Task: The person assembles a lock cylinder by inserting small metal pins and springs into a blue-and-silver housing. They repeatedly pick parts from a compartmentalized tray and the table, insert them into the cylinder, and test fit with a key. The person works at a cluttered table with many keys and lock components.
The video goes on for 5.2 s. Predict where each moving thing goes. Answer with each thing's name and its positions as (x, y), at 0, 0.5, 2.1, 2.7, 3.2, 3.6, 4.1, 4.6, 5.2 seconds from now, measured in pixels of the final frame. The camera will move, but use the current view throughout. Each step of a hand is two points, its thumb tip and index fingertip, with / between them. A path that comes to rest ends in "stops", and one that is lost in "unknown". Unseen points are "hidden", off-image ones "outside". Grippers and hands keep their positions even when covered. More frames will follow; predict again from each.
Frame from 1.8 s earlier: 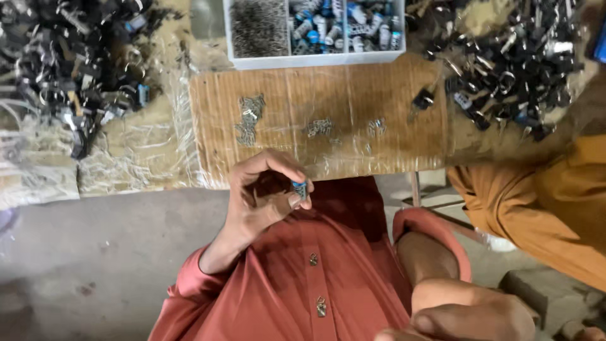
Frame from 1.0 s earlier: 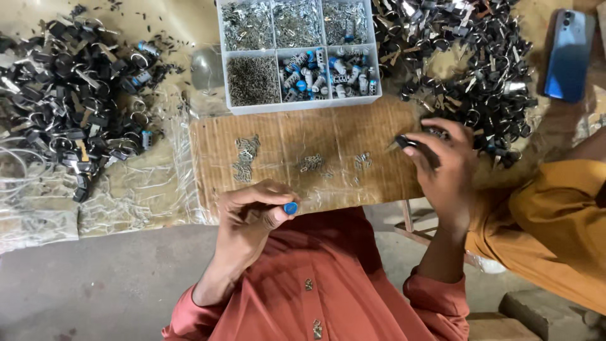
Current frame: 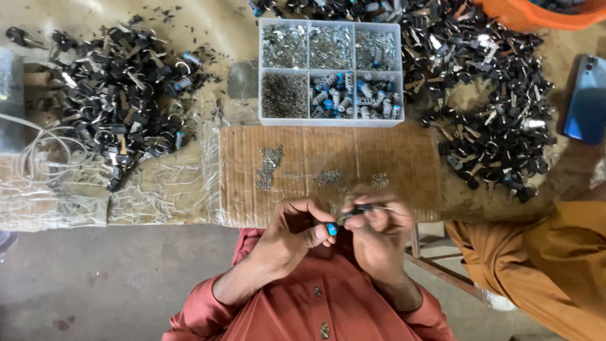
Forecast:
black-headed keys on a ring: (361, 209) (339, 231) hidden hidden hidden hidden hidden hidden hidden
blue-and-silver lock cylinder: hidden hidden hidden (331, 151) (280, 189) (272, 191) (273, 211) (285, 190) (288, 189)
left hand: (325, 230)/(328, 220) (325, 240)/(328, 228) (283, 229)/(292, 227) (290, 212)/(290, 191) (272, 202)/(267, 196) (265, 198)/(262, 185) (259, 207)/(267, 200) (277, 193)/(278, 180) (280, 191)/(281, 177)
right hand: (352, 220)/(363, 205) (358, 231)/(361, 226) (532, 8)/(580, 10) (347, 137)/(344, 139) (300, 98)/(303, 94) (299, 89)/(303, 89) (298, 90)/(307, 92) (299, 93)/(301, 91) (300, 91)/(302, 91)

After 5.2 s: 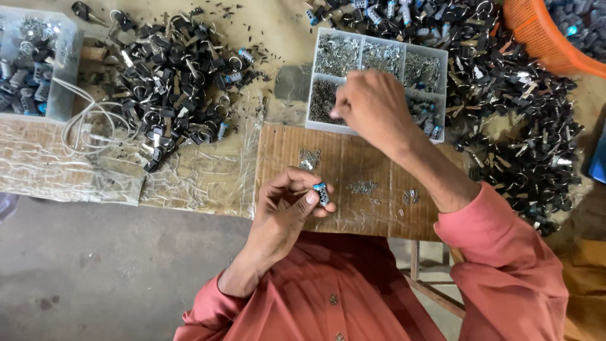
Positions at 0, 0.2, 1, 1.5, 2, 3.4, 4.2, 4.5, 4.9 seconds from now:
blue-and-silver lock cylinder: (322, 194) (322, 194) (321, 192) (319, 188) (321, 188) (337, 194) (334, 141) (331, 96) (332, 93)
left hand: (314, 195)/(316, 182) (315, 196)/(317, 183) (313, 195)/(316, 180) (311, 189)/(315, 175) (314, 188)/(318, 175) (331, 197)/(334, 184) (328, 144)/(331, 135) (327, 98)/(327, 85) (328, 95)/(327, 82)
right hand: (338, 102)/(340, 102) (345, 96)/(344, 98) (336, 107)/(346, 107) (348, 103)/(349, 105) (336, 110)/(342, 105) (350, 188)/(362, 179) (341, 129)/(352, 129) (343, 92)/(351, 87) (342, 84)/(353, 81)

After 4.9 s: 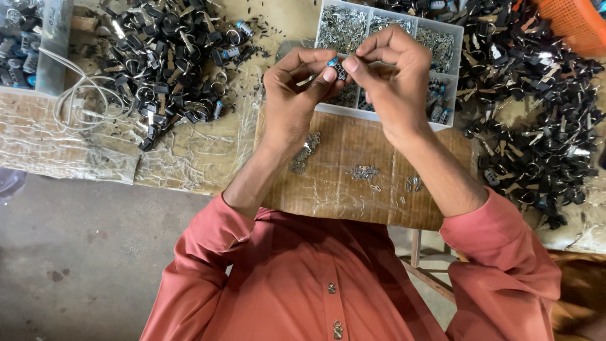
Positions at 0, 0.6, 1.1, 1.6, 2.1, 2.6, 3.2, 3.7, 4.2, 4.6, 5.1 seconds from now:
blue-and-silver lock cylinder: (337, 69) (336, 74) (343, 77) (344, 78) (341, 77) (335, 67) (319, 139) (325, 154) (337, 159) (343, 160) (344, 161)
left hand: (333, 71)/(333, 57) (332, 75)/(334, 62) (338, 79)/(344, 68) (337, 81)/(345, 68) (335, 81)/(344, 67) (335, 74)/(337, 57) (314, 140)/(318, 128) (317, 158)/(320, 142) (336, 163)/(334, 152) (338, 165)/(339, 149) (337, 163)/(340, 147)
right hand: (349, 60)/(361, 56) (348, 73)/(359, 49) (349, 79)/(357, 51) (349, 77)/(357, 56) (347, 76)/(354, 52) (356, 82)/(360, 73) (354, 63)/(359, 68) (344, 141)/(346, 123) (352, 154)/(368, 141) (355, 151)/(371, 133) (352, 152)/(364, 118)

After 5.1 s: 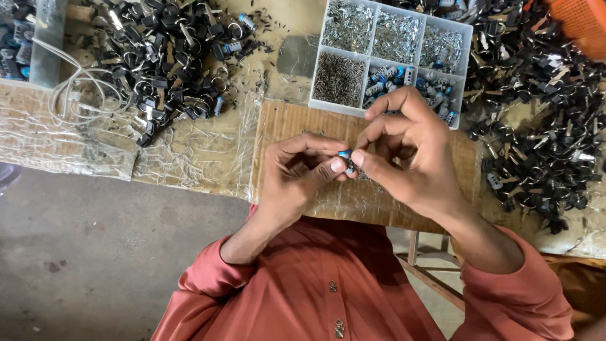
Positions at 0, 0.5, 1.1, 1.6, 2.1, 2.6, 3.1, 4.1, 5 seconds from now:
blue-and-silver lock cylinder: (347, 161) (343, 159) (315, 156) (326, 149) (331, 152) (324, 146) (264, 163) (272, 167) (280, 173)
left hand: (340, 162)/(344, 146) (337, 161)/(339, 148) (310, 160)/(312, 147) (320, 154)/(320, 137) (329, 159)/(322, 142) (322, 152)/(316, 137) (259, 165)/(254, 160) (267, 167)/(267, 161) (275, 172)/(275, 165)
right hand: (357, 152)/(370, 118) (362, 135)/(365, 125) (361, 71)/(359, 71) (342, 133)/(344, 113) (340, 149)/(350, 130) (352, 122)/(354, 112) (524, 134)/(542, 102) (508, 155)/(517, 150) (465, 216)/(463, 207)

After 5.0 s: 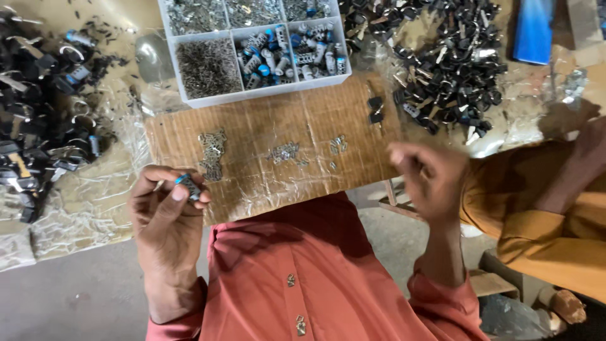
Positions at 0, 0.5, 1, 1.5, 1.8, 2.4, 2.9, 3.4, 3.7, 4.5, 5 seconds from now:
blue-and-silver lock cylinder: (188, 187) (299, 206) (310, 204) (305, 218) (279, 207) (308, 209) (283, 212) (306, 209) (304, 212) (303, 218) (317, 205)
left hand: (181, 188)/(178, 181) (297, 206)/(297, 194) (304, 201)/(308, 192) (303, 219)/(303, 213) (275, 205)/(273, 197) (304, 213)/(308, 201) (282, 210)/(279, 203) (300, 210)/(304, 197) (297, 214)/(302, 202) (303, 219)/(300, 214) (310, 209)/(315, 193)
right hand: (393, 152)/(388, 144) (345, 197)/(346, 194) (323, 194)/(320, 192) (319, 203)/(314, 180) (329, 191)/(330, 188) (315, 204)/(315, 205) (305, 203)/(302, 175) (323, 204)/(320, 207) (318, 203)/(315, 204) (333, 195)/(343, 165) (348, 203)/(349, 202)

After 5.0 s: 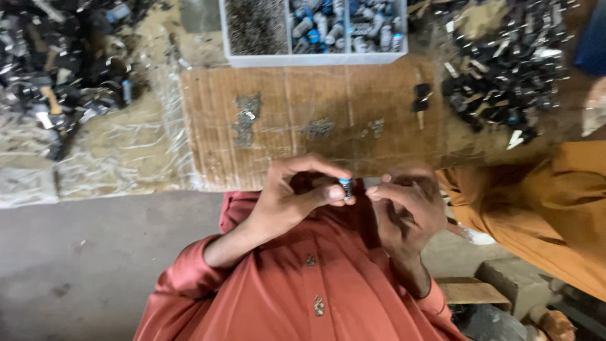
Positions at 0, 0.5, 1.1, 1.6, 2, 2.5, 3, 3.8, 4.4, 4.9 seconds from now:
blue-and-silver lock cylinder: (346, 189) (347, 216) (337, 183) (323, 184) (305, 229) (218, 196) (247, 182) (308, 170) (302, 175) (305, 176)
left hand: (338, 192)/(346, 176) (336, 212)/(343, 200) (328, 190)/(337, 170) (322, 195)/(323, 176) (295, 233)/(300, 217) (212, 202)/(210, 186) (240, 187)/(242, 171) (304, 178)/(305, 156) (297, 183)/(298, 162) (305, 187)/(304, 170)
right hand: (377, 191)/(380, 191) (346, 200)/(355, 182) (382, 188)/(384, 184) (342, 182)/(338, 181) (307, 231)/(314, 193) (275, 197)/(273, 147) (287, 189)/(281, 164) (323, 173)/(322, 167) (317, 174)/(315, 166) (323, 177)/(318, 179)

